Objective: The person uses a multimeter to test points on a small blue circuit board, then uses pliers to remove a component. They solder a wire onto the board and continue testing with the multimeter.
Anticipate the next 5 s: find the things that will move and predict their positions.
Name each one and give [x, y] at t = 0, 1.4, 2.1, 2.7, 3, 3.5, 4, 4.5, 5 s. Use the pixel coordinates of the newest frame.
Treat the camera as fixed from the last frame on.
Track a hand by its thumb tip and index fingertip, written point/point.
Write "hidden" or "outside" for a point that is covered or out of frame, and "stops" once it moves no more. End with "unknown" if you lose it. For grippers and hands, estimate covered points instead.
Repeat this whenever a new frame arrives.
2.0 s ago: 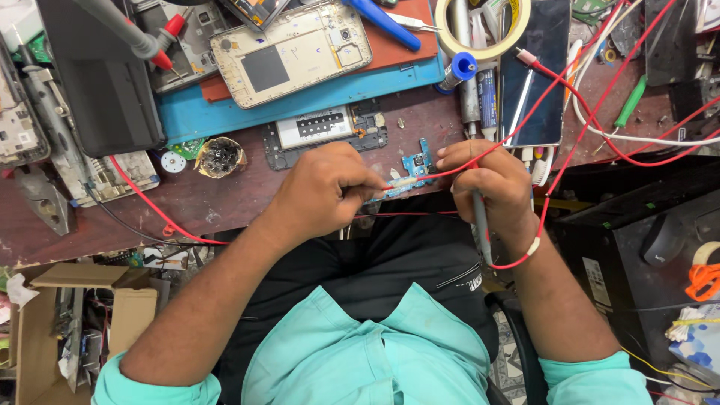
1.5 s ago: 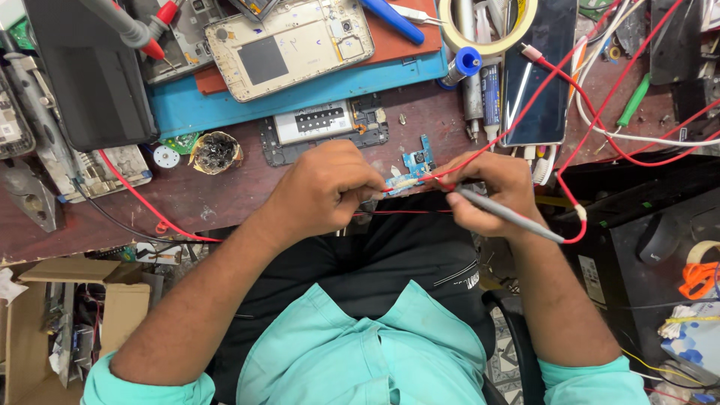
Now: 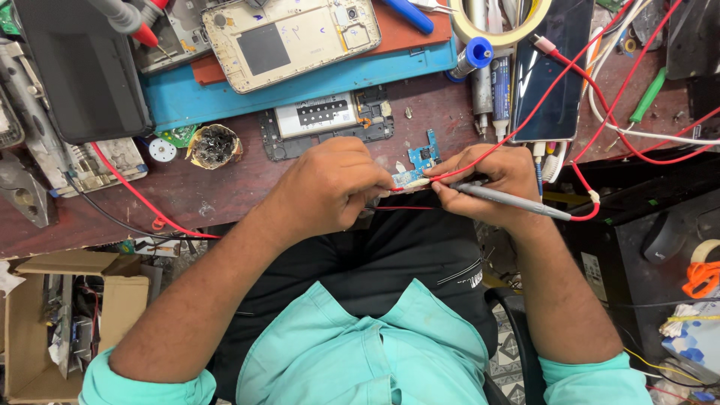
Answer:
grey probe with red tip and taped lead: [506, 199] [482, 184] [487, 187] stops

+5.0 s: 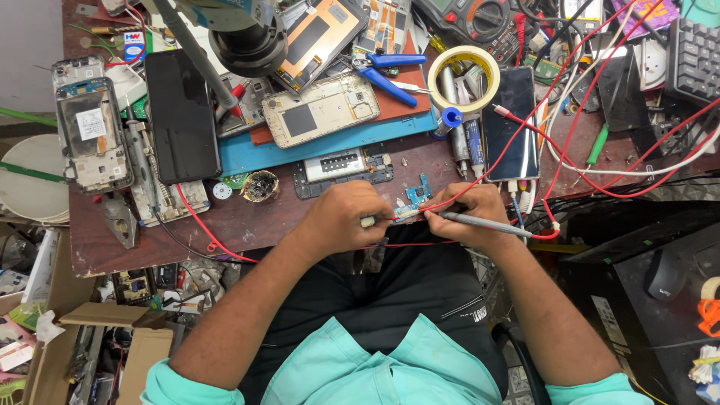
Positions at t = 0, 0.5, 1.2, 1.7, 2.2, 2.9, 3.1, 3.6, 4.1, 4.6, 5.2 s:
small blue circuit board: [411, 201] [412, 202] [412, 201] [412, 201] [412, 202] [413, 198] [411, 199] [410, 200] [398, 211] [391, 217] [390, 191]
red test lead with taped joint: [407, 214] [408, 214] [409, 215] [409, 215] [409, 215] [405, 212] [405, 212] [406, 209] [404, 193] [380, 164] [377, 148]
left hand: [384, 224]/[384, 216] [385, 224]/[385, 217] [386, 224]/[386, 217] [385, 225]/[385, 217] [386, 225]/[386, 218] [383, 223]/[383, 216] [384, 223]/[384, 218] [384, 220]/[385, 213] [384, 200]/[380, 191] [364, 180]/[360, 175] [362, 166]/[357, 165]
right hand: [430, 215]/[434, 212] [430, 215]/[435, 210] [431, 215]/[435, 210] [432, 215]/[436, 210] [430, 214]/[437, 211] [427, 215]/[431, 212] [428, 215]/[432, 210] [432, 213]/[435, 209] [427, 221]/[437, 205] [440, 212]/[456, 214] [430, 216]/[449, 201]

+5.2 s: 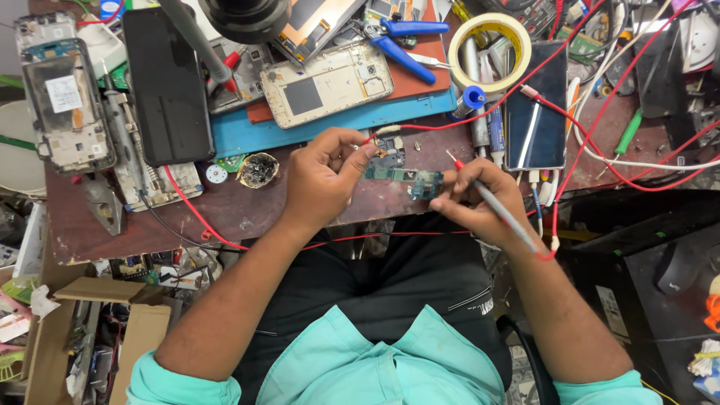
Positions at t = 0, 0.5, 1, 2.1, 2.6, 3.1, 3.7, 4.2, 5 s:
small blue circuit board: [399, 177] [406, 172] [404, 176] [389, 179] [387, 182] [386, 183] [387, 184] [400, 183] [399, 183]
grey probe with red tip and taped lead: [497, 206] [504, 199] [507, 199] [502, 201] [500, 202] [501, 201] [502, 202] [514, 197] [514, 196]
red test lead with taped joint: [388, 129] [396, 149] [403, 163] [370, 129] [356, 115] [357, 112] [359, 114] [369, 118] [372, 119]
left hand: [370, 149]/[365, 148] [377, 158]/[369, 154] [380, 173]/[375, 165] [350, 146]/[361, 148] [335, 135]/[356, 139] [338, 135]/[360, 139] [341, 135]/[361, 141] [353, 141]/[366, 139] [354, 139]/[369, 140]
right hand: [441, 204]/[462, 189] [449, 192]/[473, 176] [449, 194]/[476, 179] [448, 197]/[475, 182] [449, 196]/[474, 183] [451, 196]/[476, 182] [452, 197]/[477, 183] [460, 195]/[486, 180] [462, 198]/[487, 181]

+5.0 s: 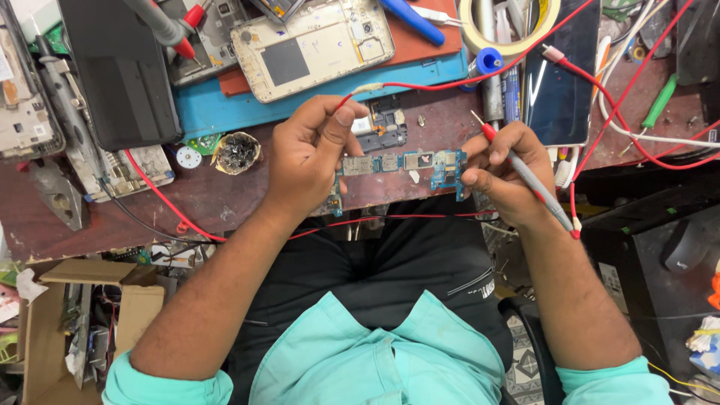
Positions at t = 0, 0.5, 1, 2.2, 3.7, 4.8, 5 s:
small blue circuit board: [399, 163] [407, 175] [394, 156] [368, 156] stops
grey probe with red tip and taped lead: [529, 177] [527, 177] [481, 189] [638, 66] stops
red test lead with taped joint: [368, 88] [376, 102] [387, 110] hidden hidden [659, 158] [659, 158]
left hand: [348, 112]/[365, 112] [353, 121]/[369, 119] [369, 129]/[365, 109] [480, 203]/[496, 179] [405, 353]/[404, 324] [394, 35]/outside [396, 33]/outside
right hand: [468, 177]/[496, 158] [468, 177]/[496, 160] [433, 166]/[451, 160] [517, 198]/[500, 157] outside outside outside

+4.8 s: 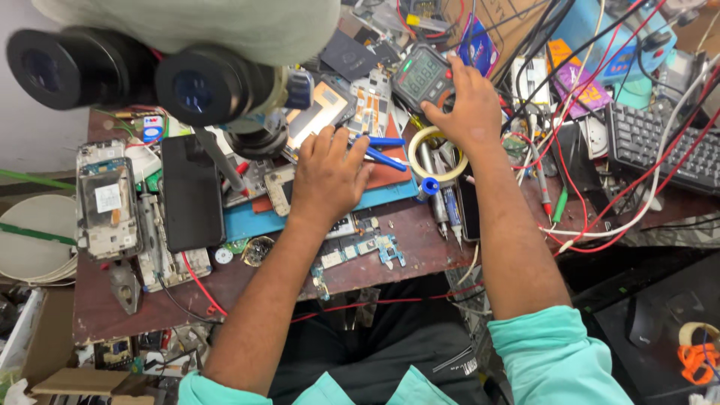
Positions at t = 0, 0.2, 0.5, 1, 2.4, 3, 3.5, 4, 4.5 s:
grey probe with red tip and red lead: hidden hidden hidden hidden hidden hidden hidden [215, 210] [190, 221]
black smartphone: [192, 192] [192, 192] [192, 192] [192, 192] [192, 192] [192, 192] [192, 192] [205, 157] [194, 160]
left hand: [369, 171]/[363, 139] [370, 170]/[364, 138] [370, 169]/[365, 136] [370, 169]/[365, 135] [353, 184]/[361, 157] [210, 264]/[168, 257] [214, 264]/[173, 233] [204, 248]/[170, 241] [163, 253]/[155, 248]
right hand: [416, 102]/[448, 41] [418, 104]/[448, 47] [420, 105]/[451, 50] [416, 102]/[446, 47] [478, 336]/[487, 323] [321, 320]/[316, 301] [228, 223]/[226, 212] [251, 187]/[241, 162] [235, 191]/[219, 165]

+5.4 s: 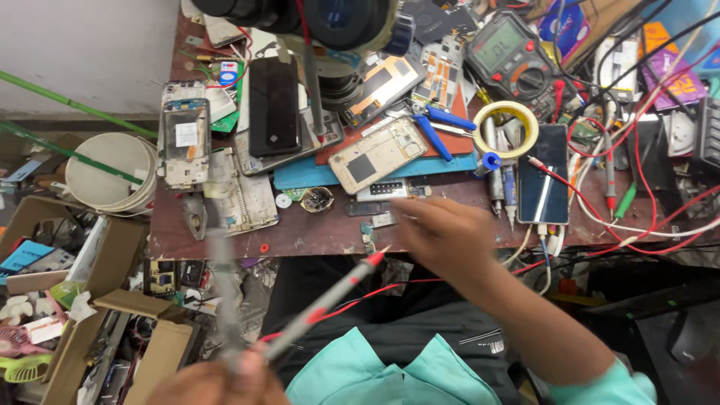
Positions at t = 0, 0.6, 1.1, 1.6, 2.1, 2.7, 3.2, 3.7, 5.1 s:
small blue circuit board: [382, 220] [382, 220] [382, 220] [382, 220] [382, 220] [441, 223] stops
grey probe with red tip and red lead: [324, 305] [471, 309] [449, 375] [552, 233] [479, 238] [493, 245] [494, 247] [491, 259] [491, 258]
grey probe with black lead: [226, 295] [483, 316] [473, 380] [337, 226] [395, 239] stops
left hand: [266, 368]/[271, 347] [477, 379]/[480, 362] [428, 333]/[449, 314] [390, 224]/[384, 212] [429, 238]/[423, 219] [434, 244]/[425, 225] stops
right hand: [404, 218]/[397, 202] [443, 296]/[449, 289] [435, 362]/[427, 355] [534, 221]/[518, 200] [452, 221]/[454, 203] [461, 229]/[459, 217] [459, 229]/[459, 221] [455, 235]/[455, 229] [455, 235]/[456, 231]

